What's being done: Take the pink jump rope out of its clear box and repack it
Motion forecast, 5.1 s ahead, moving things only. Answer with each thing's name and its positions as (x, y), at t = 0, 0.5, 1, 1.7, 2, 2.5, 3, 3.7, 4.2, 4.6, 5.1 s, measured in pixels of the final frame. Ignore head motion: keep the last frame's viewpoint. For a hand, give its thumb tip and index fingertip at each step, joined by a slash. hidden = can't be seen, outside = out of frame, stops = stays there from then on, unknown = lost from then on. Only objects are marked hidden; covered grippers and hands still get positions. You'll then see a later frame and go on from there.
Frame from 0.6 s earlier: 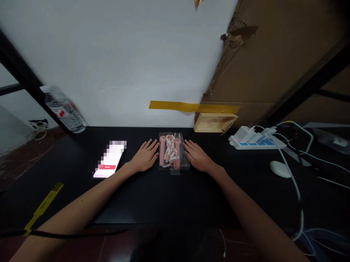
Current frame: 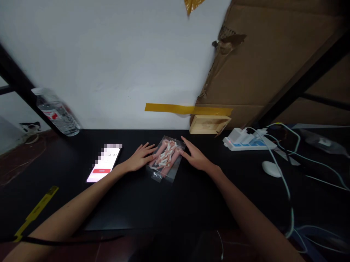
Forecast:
pink beaded jump rope: (166, 157) (162, 152) (162, 152) (166, 154) (168, 154) (168, 155) (169, 154) (179, 156) (180, 156) (189, 154) (189, 152)
clear plastic box: (166, 159) (159, 152) (158, 152) (164, 154) (166, 154) (165, 155) (167, 154) (166, 154) (166, 155) (166, 154) (165, 152)
left hand: (154, 155)/(157, 148) (165, 160)/(161, 143) (164, 163)/(162, 141) (167, 167)/(166, 143) (169, 167)/(168, 144) (169, 169)/(167, 144) (170, 168)/(169, 144) (170, 170)/(169, 144) (170, 169)/(169, 144) (168, 168)/(167, 143) (166, 167)/(166, 142)
right hand: (179, 151)/(180, 137) (180, 152)/(177, 152) (178, 166)/(176, 149) (188, 154)/(181, 148) (188, 154)/(180, 151) (178, 165)/(178, 146) (181, 155)/(181, 151) (195, 151)/(194, 152) (187, 165)/(183, 147) (194, 161)/(190, 148) (189, 162)/(188, 145)

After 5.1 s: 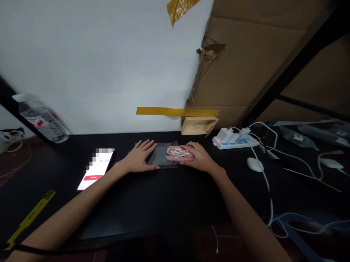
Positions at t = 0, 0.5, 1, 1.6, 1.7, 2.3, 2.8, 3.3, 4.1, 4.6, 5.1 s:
pink beaded jump rope: (181, 154) (189, 150) (169, 158) (163, 157) stops
clear plastic box: (157, 155) (153, 140) (159, 138) stops
left hand: (159, 169)/(158, 145) (145, 146)/(147, 140) (142, 145)/(150, 137) (158, 162)/(158, 145) (159, 159)/(161, 145) (155, 162)/(156, 151) (154, 161)/(153, 148) (156, 165)/(156, 149) (156, 166)/(156, 150) (157, 166)/(158, 150) (162, 168)/(160, 151)
right hand: (181, 163)/(179, 147) (189, 160)/(188, 146) (171, 163)/(166, 153) (166, 159)/(163, 145) (165, 159)/(163, 145) (169, 164)/(166, 148) (166, 168)/(166, 145) (166, 169)/(167, 146) (169, 173)/(169, 145) (174, 172)/(171, 147) (173, 169)/(170, 147)

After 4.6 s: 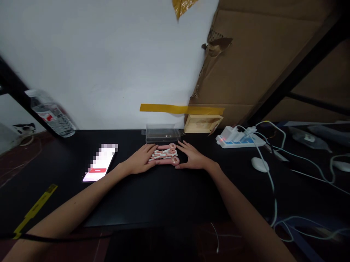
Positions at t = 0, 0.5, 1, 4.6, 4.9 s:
left hand: (158, 161)/(160, 147) (164, 164)/(162, 147) (159, 157)/(160, 144) (161, 151)/(174, 157) (162, 152)/(174, 158)
right hand: (176, 169)/(174, 144) (175, 166)/(173, 144) (176, 161)/(173, 138) (166, 132)/(153, 137) (165, 132)/(151, 137)

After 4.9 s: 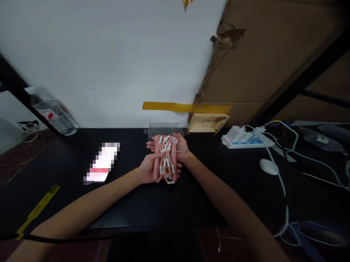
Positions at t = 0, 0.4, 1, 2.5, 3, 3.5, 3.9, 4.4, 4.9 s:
pink beaded jump rope: (166, 158) (166, 158) (166, 158) (158, 142) (164, 150) (166, 154) (164, 155) (166, 153) (167, 152)
left hand: (165, 152)/(179, 160) (167, 153)/(181, 160) (166, 153)/(182, 160) (163, 148)/(164, 146) (164, 155)/(165, 146) (168, 161)/(166, 145) (161, 157)/(161, 146) (165, 156)/(165, 145) (162, 156)/(162, 146)
right hand: (169, 132)/(154, 137) (169, 131)/(152, 139) (171, 128)/(151, 138) (183, 123)/(169, 126) (177, 150)/(172, 142) (174, 157)/(170, 143) (173, 159)/(171, 142) (169, 162)/(167, 144) (172, 156)/(169, 142)

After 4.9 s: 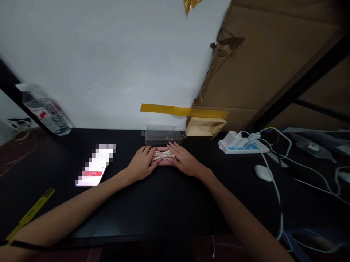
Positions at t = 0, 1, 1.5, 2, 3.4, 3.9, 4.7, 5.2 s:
pink beaded jump rope: (164, 156) (165, 156) (165, 157) (165, 156) (166, 159) (164, 160) (181, 163) (188, 162)
clear plastic box: (163, 135) (163, 135) (163, 135) (163, 135) (163, 135) (163, 135) (158, 142) (153, 146)
left hand: (158, 160)/(159, 149) (156, 160)/(159, 149) (156, 160)/(159, 148) (156, 160)/(158, 148) (159, 166)/(163, 152) (160, 166)/(162, 150) (154, 140)/(152, 132) (153, 148)/(151, 129)
right hand: (169, 160)/(166, 145) (176, 163)/(174, 144) (175, 165)/(173, 144) (175, 165)/(173, 144) (168, 169)/(166, 150) (165, 173)/(163, 151) (188, 174)/(183, 157) (194, 172)/(188, 154)

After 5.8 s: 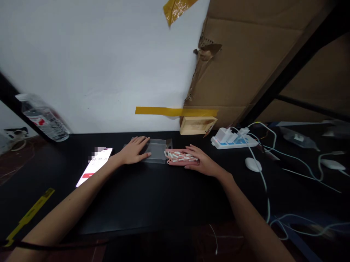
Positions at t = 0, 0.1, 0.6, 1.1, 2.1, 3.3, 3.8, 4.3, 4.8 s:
pink beaded jump rope: (182, 156) (182, 157) (177, 155) (170, 151) (162, 151) (157, 154) (153, 153) stops
left hand: (150, 153)/(151, 139) (151, 154)/(152, 140) (152, 157)/(152, 142) (154, 157)/(153, 142) (154, 156)/(154, 141) (156, 160)/(156, 145) (154, 157)/(152, 143) (156, 161)/(154, 143) (156, 162)/(153, 143)
right hand: (186, 166)/(182, 150) (185, 166)/(182, 148) (181, 161)/(178, 147) (174, 152)/(172, 141) (171, 157)/(168, 143) (167, 163)/(165, 146) (176, 150)/(173, 143) (169, 159)/(165, 149) (172, 157)/(171, 149)

